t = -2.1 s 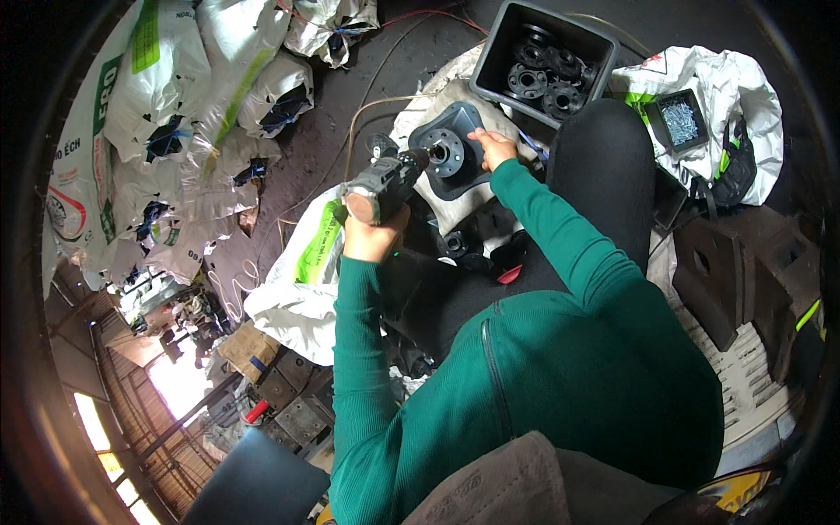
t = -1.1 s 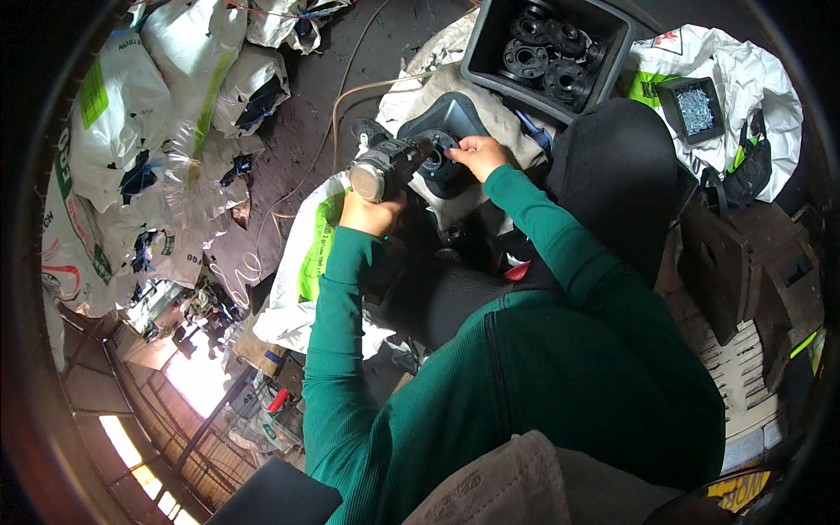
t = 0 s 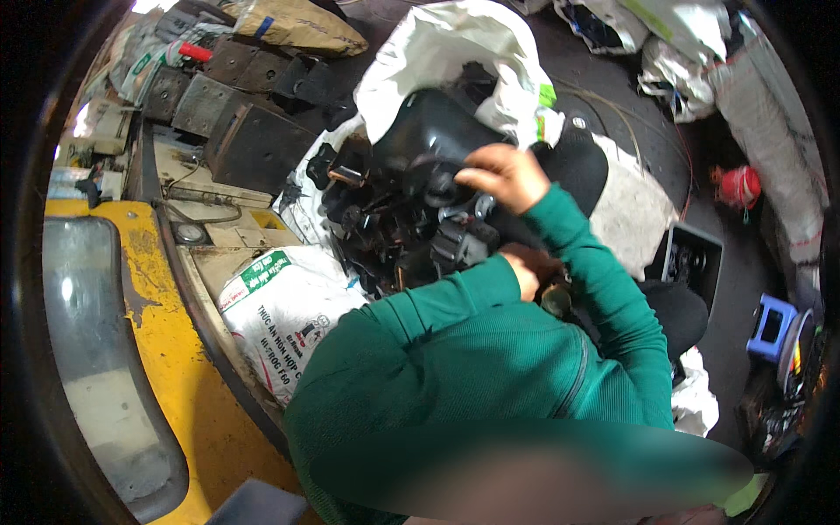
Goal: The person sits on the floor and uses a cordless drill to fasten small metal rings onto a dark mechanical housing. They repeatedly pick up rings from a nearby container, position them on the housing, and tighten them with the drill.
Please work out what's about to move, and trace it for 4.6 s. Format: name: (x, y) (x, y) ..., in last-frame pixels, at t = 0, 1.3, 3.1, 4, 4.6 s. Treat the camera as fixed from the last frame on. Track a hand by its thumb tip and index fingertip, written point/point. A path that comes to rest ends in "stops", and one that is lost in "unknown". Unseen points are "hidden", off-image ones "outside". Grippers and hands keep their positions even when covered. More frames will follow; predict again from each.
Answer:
grey cordless drill: (532, 282) (532, 241) (490, 234) stops
white woven sack with green patch: (453, 66) (453, 66) (473, 133) (434, 83) (434, 83)
left hand: (536, 298)/(549, 275) (550, 256)/(586, 231) (457, 90)/(455, 91) (599, 172)/(608, 172) (607, 183)/(615, 174)
right hand: (470, 185)/(476, 171) (689, 212)/(678, 205) (709, 310)/(704, 309) (692, 283)/(695, 284) (694, 269)/(695, 273)

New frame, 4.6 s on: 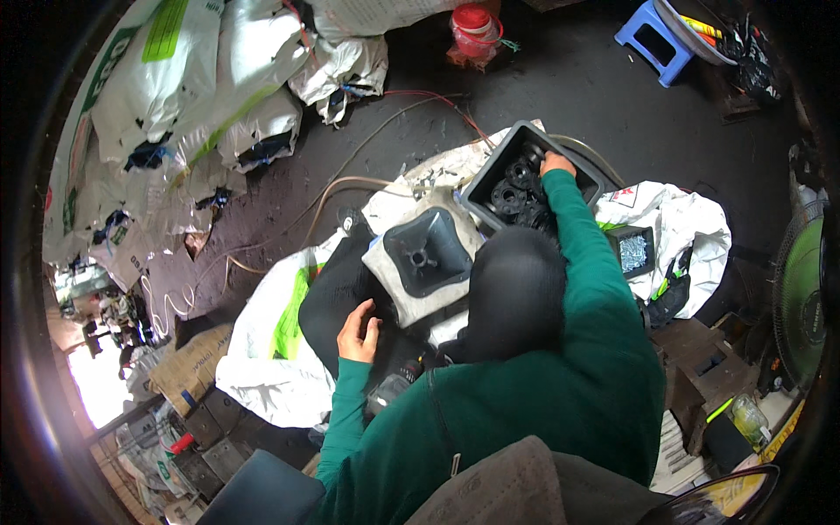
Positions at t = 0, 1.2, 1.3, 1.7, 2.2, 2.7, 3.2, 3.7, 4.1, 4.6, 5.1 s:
grey cordless drill: (391, 390) (370, 348) (355, 340) (368, 333) (360, 333) (359, 333) (363, 330) (354, 302) (363, 265) (347, 263) (354, 254)
left hand: (372, 321)/(368, 304) (373, 395)/(348, 361) (362, 390)/(340, 356) (379, 380)/(354, 344) (370, 377)/(341, 340) (369, 372)/(343, 336) (373, 365)/(353, 332) (366, 343)/(344, 313) (375, 300)/(358, 278) (366, 302)/(348, 278) (369, 294)/(356, 273)
right hand: (541, 158)/(547, 154) (433, 233)/(441, 221) (429, 228)/(433, 219) (433, 269)/(423, 259) (418, 272)/(415, 260) (414, 270)/(413, 261) (419, 270)/(418, 264) (451, 250)/(447, 246) (431, 249)/(446, 249) (426, 245)/(435, 241) (420, 245)/(426, 248)

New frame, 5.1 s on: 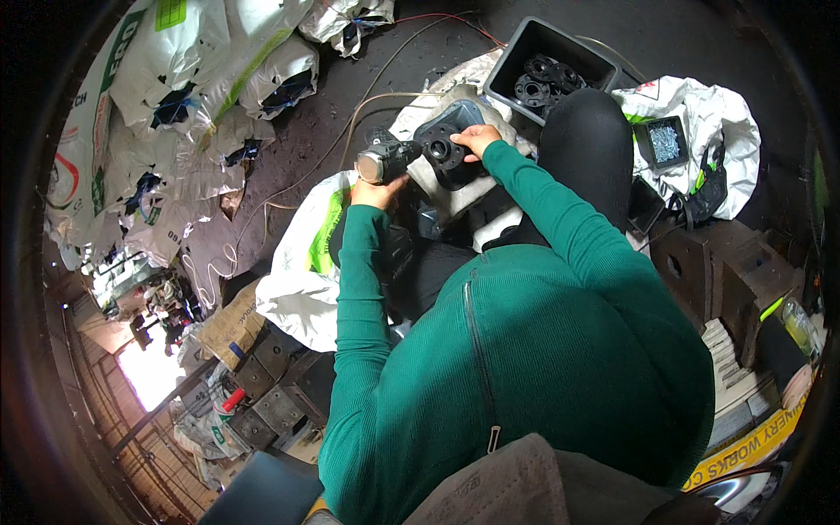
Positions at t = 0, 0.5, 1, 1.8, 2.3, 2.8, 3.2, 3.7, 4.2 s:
grey cordless drill: (386, 160) (387, 152) (398, 152) (389, 211) (395, 218) (428, 234) (396, 196) (411, 179) (413, 178)
left hand: (403, 183)/(388, 166) (398, 175)/(389, 160) (413, 173)/(398, 152) (415, 230)/(397, 206) (424, 240)/(404, 213) (430, 242)/(416, 206) (414, 219)/(394, 196) (424, 202)/(408, 179) (426, 201)/(411, 179)
right hand: (449, 137)/(456, 141) (451, 137)/(459, 141) (459, 141)/(469, 144) (472, 143)/(459, 142) (460, 144)/(446, 143) (455, 152)/(446, 155) (481, 138)/(480, 142) (466, 145)/(470, 148) (464, 144)/(469, 147)

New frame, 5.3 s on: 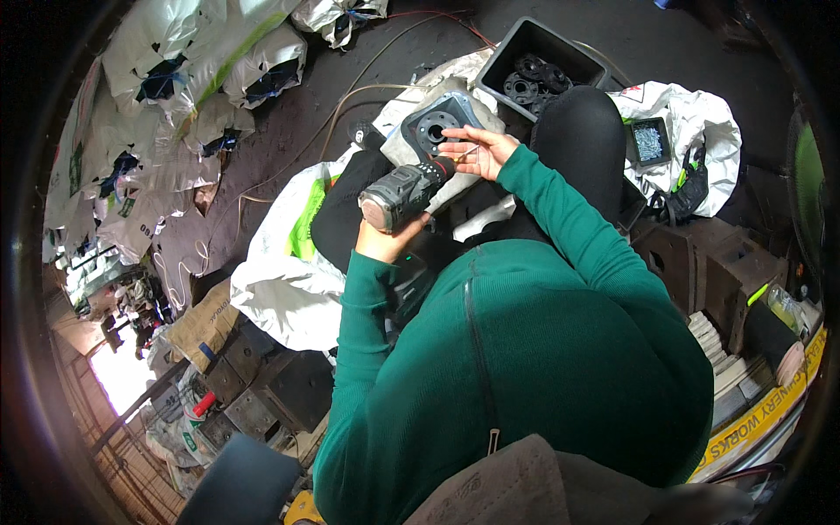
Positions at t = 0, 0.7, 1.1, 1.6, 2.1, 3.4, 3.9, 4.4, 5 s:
grey cordless drill: (400, 194) (391, 196) (402, 194) (402, 162) (420, 147) (398, 210) (387, 212) (390, 205) (406, 194)
handful of small silver screws: (470, 154) (462, 158) (464, 161) hidden hidden (471, 148) (456, 147) (447, 144) (447, 142)
left hand: (425, 223)/(409, 195) (413, 223)/(396, 196) (414, 217)/(408, 185) (419, 190)/(402, 162) (427, 172)/(414, 152) (421, 236)/(408, 205) (414, 228)/(403, 198) (400, 216)/(398, 183) (411, 206)/(402, 162)
right hand: (469, 126)/(445, 135) (460, 144)/(448, 145) (459, 149)/(449, 152) (454, 153)/(458, 158) (446, 153)/(451, 162) (469, 135)/(454, 110) (452, 132)/(445, 108) (445, 130)/(437, 111) (448, 123)/(442, 113)

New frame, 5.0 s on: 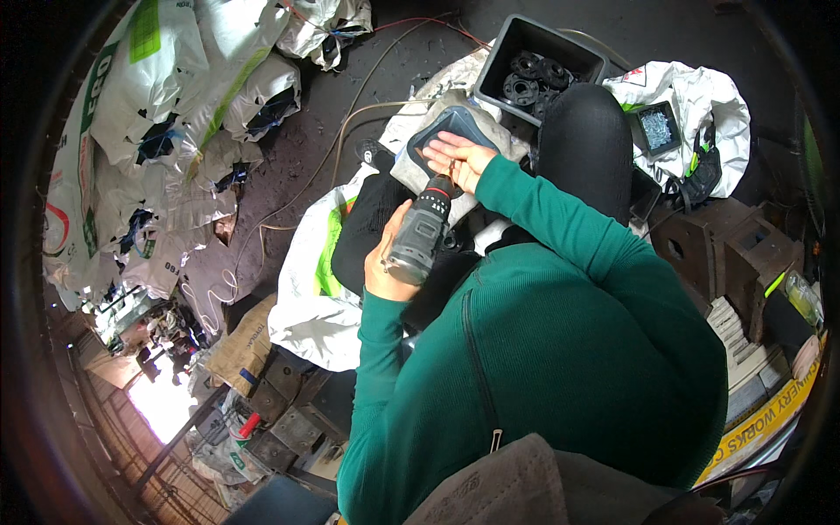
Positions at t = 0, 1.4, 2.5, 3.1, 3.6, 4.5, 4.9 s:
grey cordless drill: (419, 236) (412, 162) (453, 303) stops
dark square housing: (448, 140) (449, 149) (301, 380) (428, 348) hidden hidden hidden
black flanged ring: hidden (442, 154) (322, 361) hidden hidden hidden hidden
white woven sack with green patch: (315, 282) (315, 282) (315, 282) (361, 264) (337, 288) (345, 292) (313, 257)
left hand: (426, 244)/(411, 205) (421, 179)/(409, 158) (340, 395)/(338, 386) (434, 362)/(443, 370) (371, 245)/(372, 247) (357, 253)/(353, 253) (289, 328)/(283, 326)
right hand: (452, 145)/(445, 134) (451, 155)/(453, 148) (320, 335)/(299, 322) (358, 278)/(324, 274) (311, 337)/(284, 294) (325, 330)/(279, 312) (299, 246)/(276, 216)

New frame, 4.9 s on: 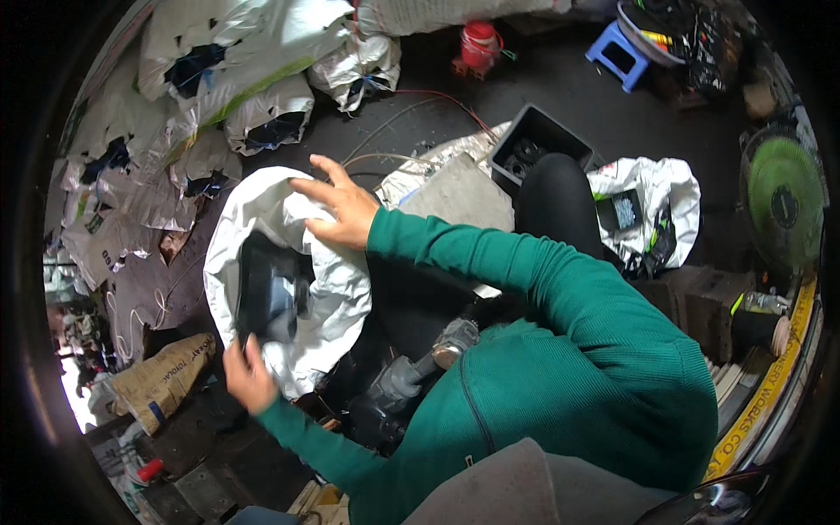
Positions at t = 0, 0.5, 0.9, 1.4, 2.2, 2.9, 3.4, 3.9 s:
dark square housing: (272, 289) (460, 195) (456, 215) stops
black flanged ring: hidden hidden hidden (523, 145) (462, 209) stops
left hand: (247, 341)/(238, 337) (407, 175)/(409, 172) (419, 204)/(401, 198) (439, 232)/(422, 209) (462, 237)/(447, 204) (435, 245)/(430, 229) stops
right hand: (312, 227)/(300, 183) (559, 119)/(557, 112) (522, 172)/(523, 157) (523, 152)/(528, 146) (465, 197)/(470, 179) (608, 222)/(613, 210) (606, 219)/(612, 209) (614, 215)/(615, 214)

